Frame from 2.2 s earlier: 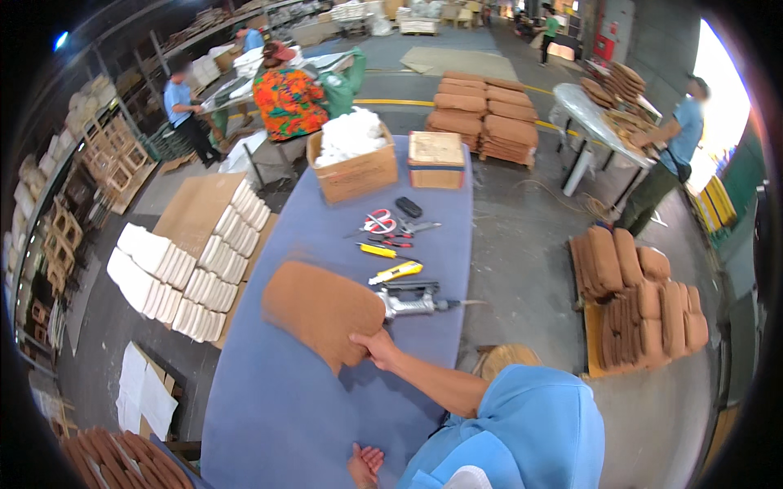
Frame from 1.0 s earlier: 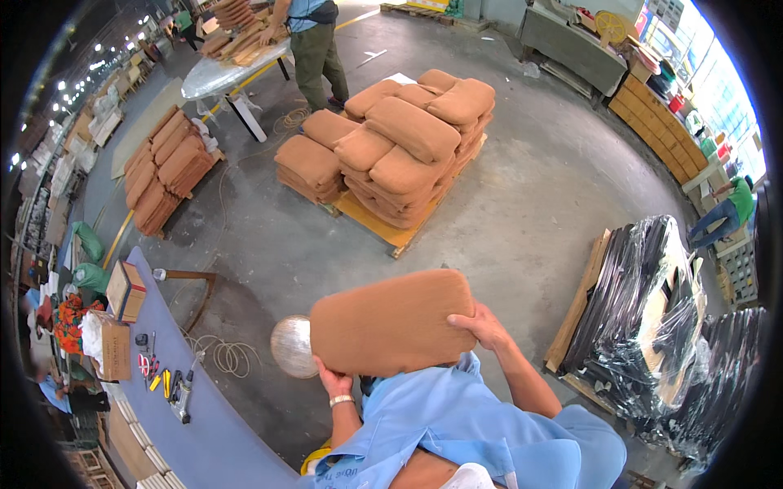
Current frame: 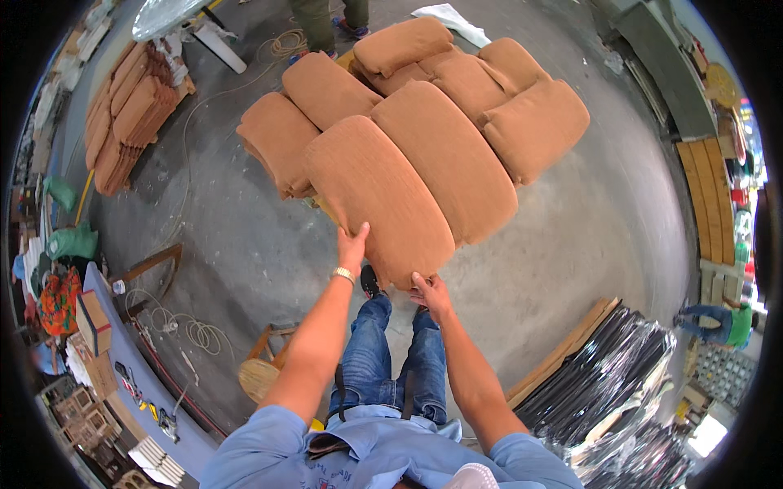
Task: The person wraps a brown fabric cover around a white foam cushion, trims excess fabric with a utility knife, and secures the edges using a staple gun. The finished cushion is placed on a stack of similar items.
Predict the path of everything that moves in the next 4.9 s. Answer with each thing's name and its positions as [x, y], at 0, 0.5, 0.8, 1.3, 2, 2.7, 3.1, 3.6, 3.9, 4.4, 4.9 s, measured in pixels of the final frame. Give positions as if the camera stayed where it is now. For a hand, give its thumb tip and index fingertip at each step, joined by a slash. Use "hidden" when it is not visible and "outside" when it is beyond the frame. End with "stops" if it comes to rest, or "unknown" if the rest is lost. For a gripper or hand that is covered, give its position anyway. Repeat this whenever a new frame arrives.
left hand: [365, 222]/[349, 217] [383, 308]/[367, 299] [386, 362]/[374, 361] [376, 420]/[374, 417] [316, 464]/[317, 461] outside unknown
right hand: [414, 272]/[418, 272] [430, 256]/[429, 257] [437, 245]/[435, 244] [368, 322]/[369, 316] [256, 423]/[258, 420] outside/[247, 485] outside/[250, 485] outside/[249, 485] [257, 487]/[247, 483] [229, 460]/[230, 455] [184, 416]/[185, 411]

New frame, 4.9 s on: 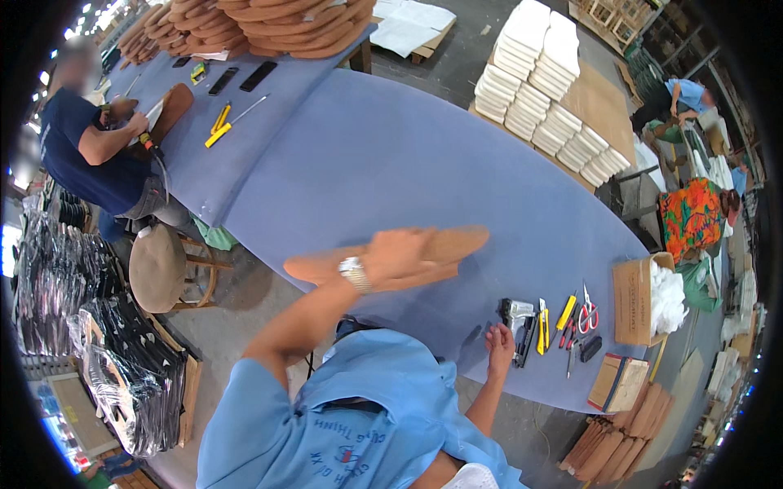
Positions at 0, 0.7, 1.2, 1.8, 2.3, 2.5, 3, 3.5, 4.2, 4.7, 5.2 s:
brown cushion with open cover: [387, 260] [400, 254] [422, 272] [407, 268] [398, 249] [464, 217] [528, 203] [519, 207] [424, 272] [421, 258] [437, 264]
left hand: [435, 266]/[434, 234] [416, 265]/[396, 235] [473, 259]/[453, 249] [352, 300]/[349, 259] [344, 263]/[324, 235] [477, 210]/[456, 160] [557, 203]/[538, 159] [480, 245]/[477, 221] [430, 217]/[423, 232] [436, 198]/[434, 207] [443, 188]/[451, 183]
right hand: [497, 329]/[497, 324] [486, 214]/[472, 215] [484, 226]/[461, 235] [494, 225]/[471, 233] [520, 210]/[498, 210] [541, 177]/[509, 176] [590, 142]/[564, 142] [584, 136]/[561, 136] [483, 205]/[485, 190] [475, 182]/[476, 180] [479, 169]/[477, 174]

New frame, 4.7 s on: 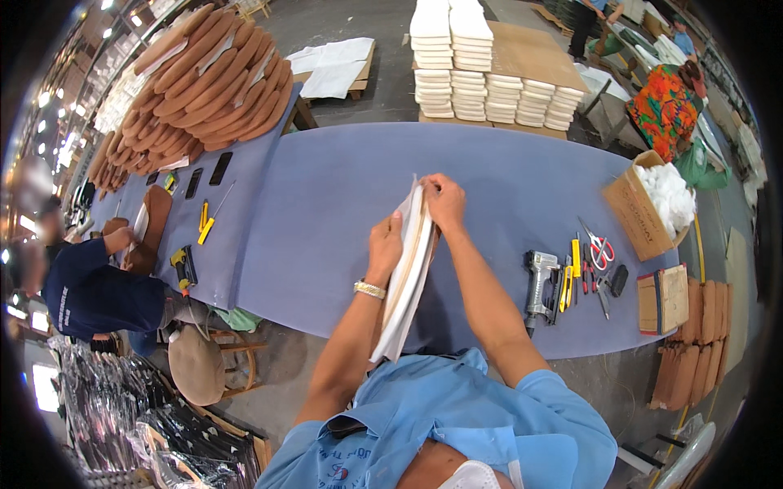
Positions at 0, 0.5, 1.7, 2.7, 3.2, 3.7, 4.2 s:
brown cushion with open cover: [407, 269] [422, 268] [405, 227] [408, 213] [407, 211] [418, 217] [424, 222]
left hand: [395, 211]/[400, 220] [398, 200]/[407, 192] [389, 184]/[393, 181] [395, 179]/[398, 174] [394, 186]/[403, 190] [414, 172]/[418, 160] [423, 179]/[423, 158]
right hand: [426, 181]/[428, 179] [425, 169]/[427, 174] [408, 171]/[408, 178] [413, 167]/[413, 175] [412, 176]/[412, 185] [421, 182]/[424, 187] [526, 269]/[537, 257]

